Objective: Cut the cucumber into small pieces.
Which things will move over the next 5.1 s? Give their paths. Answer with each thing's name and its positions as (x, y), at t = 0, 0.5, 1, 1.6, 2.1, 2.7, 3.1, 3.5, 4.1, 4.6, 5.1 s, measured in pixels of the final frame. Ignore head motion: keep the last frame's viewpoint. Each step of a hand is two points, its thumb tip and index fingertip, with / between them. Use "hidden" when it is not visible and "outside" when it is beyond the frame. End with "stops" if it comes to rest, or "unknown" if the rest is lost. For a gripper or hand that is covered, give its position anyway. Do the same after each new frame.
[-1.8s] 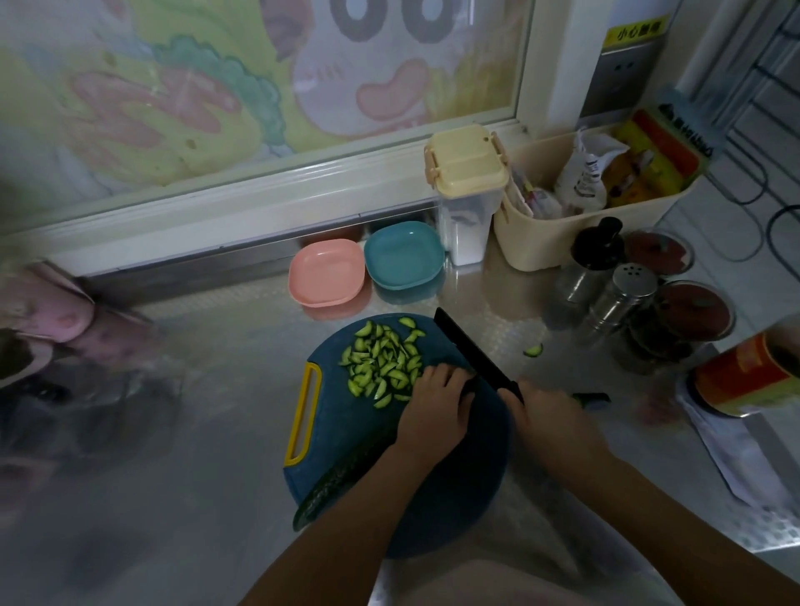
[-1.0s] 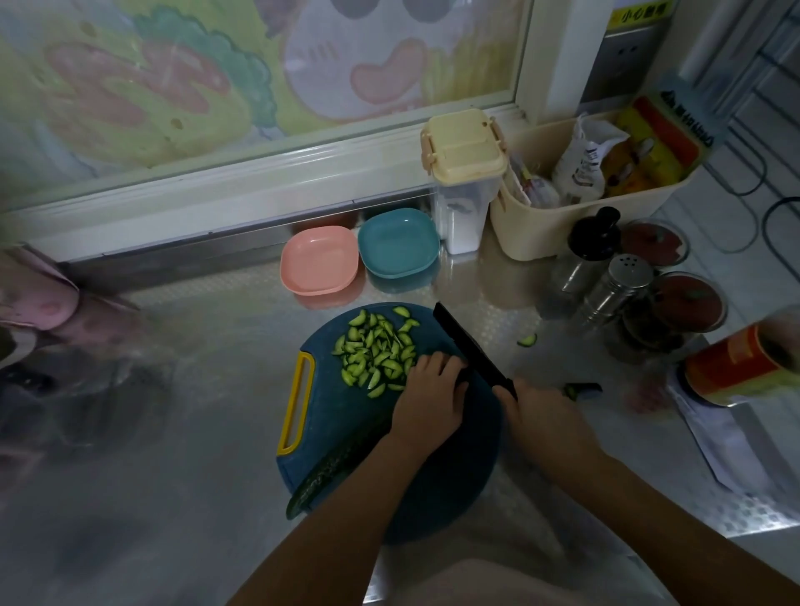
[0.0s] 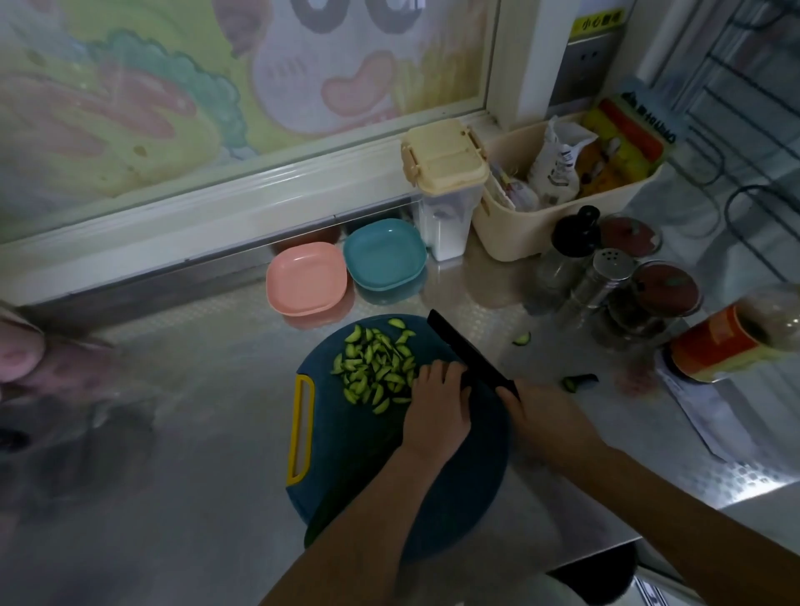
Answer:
right hand: (498, 386)/(509, 404) (509, 391)/(516, 397) (494, 383)/(500, 393) (505, 380)/(513, 389) (505, 382)/(515, 389) (502, 387)/(512, 401) (509, 388)/(520, 404) (506, 393)/(520, 409) (496, 390)/(506, 398) (503, 382)/(515, 396) (503, 388)/(519, 404)

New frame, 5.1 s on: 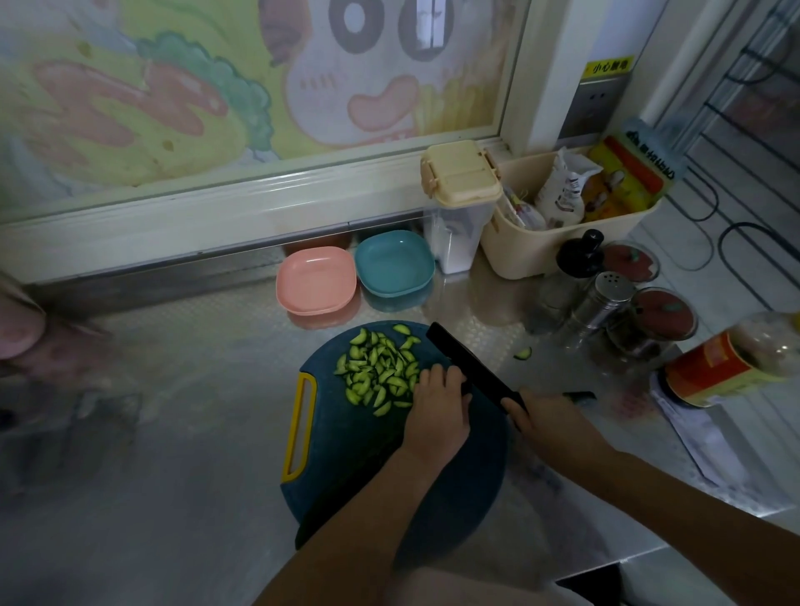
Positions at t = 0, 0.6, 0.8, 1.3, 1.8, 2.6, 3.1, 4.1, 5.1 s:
right hand: (505, 398)/(519, 415) (495, 394)/(507, 411) (497, 394)/(506, 408) (503, 397)/(516, 413) (499, 397)/(510, 410) (499, 393)/(515, 410) (500, 398)/(512, 413) (494, 391)/(507, 406) (487, 394)/(500, 407)

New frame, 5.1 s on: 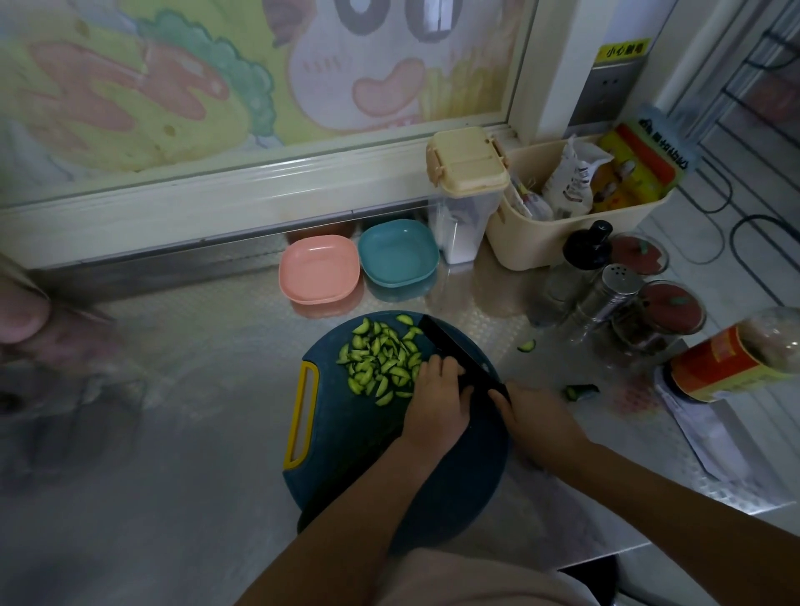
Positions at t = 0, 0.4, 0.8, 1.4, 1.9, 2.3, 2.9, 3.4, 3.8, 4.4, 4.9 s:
black kitchen knife: (466, 362) (475, 359) (477, 364) (473, 367) (472, 360) (480, 368) (475, 374) (472, 367) (486, 369) (484, 380) (483, 381)
right hand: (490, 386)/(502, 399) (497, 386)/(506, 404) (502, 392)/(516, 410) (497, 393)/(507, 407) (492, 390)/(499, 409) (502, 396)/(511, 415) (499, 398)/(508, 409) (493, 392)/(498, 403) (507, 397)/(511, 416) (509, 409)/(517, 425) (508, 410)/(518, 429)

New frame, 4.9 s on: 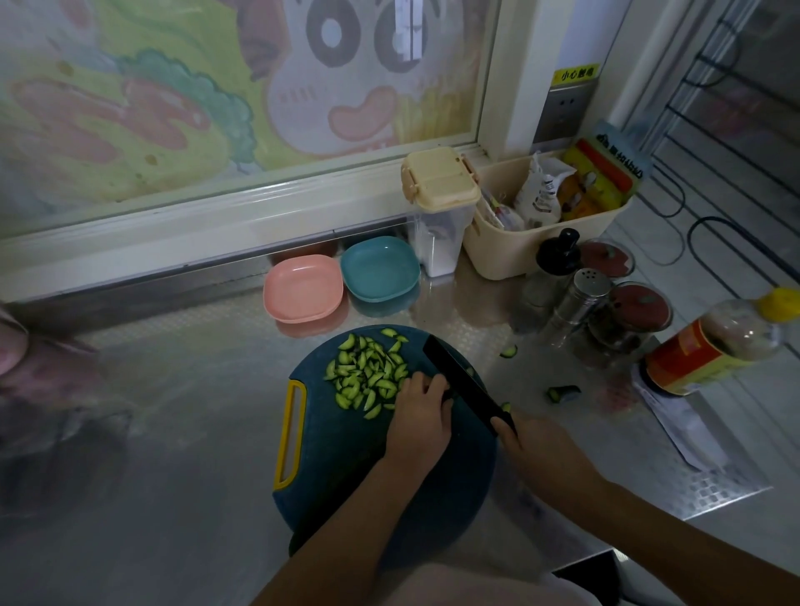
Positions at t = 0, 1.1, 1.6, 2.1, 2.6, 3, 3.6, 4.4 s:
right hand: (493, 414)/(505, 432) (483, 418)/(491, 432) (489, 417)/(498, 436) (483, 422)/(493, 436) (479, 411)/(488, 429) stops

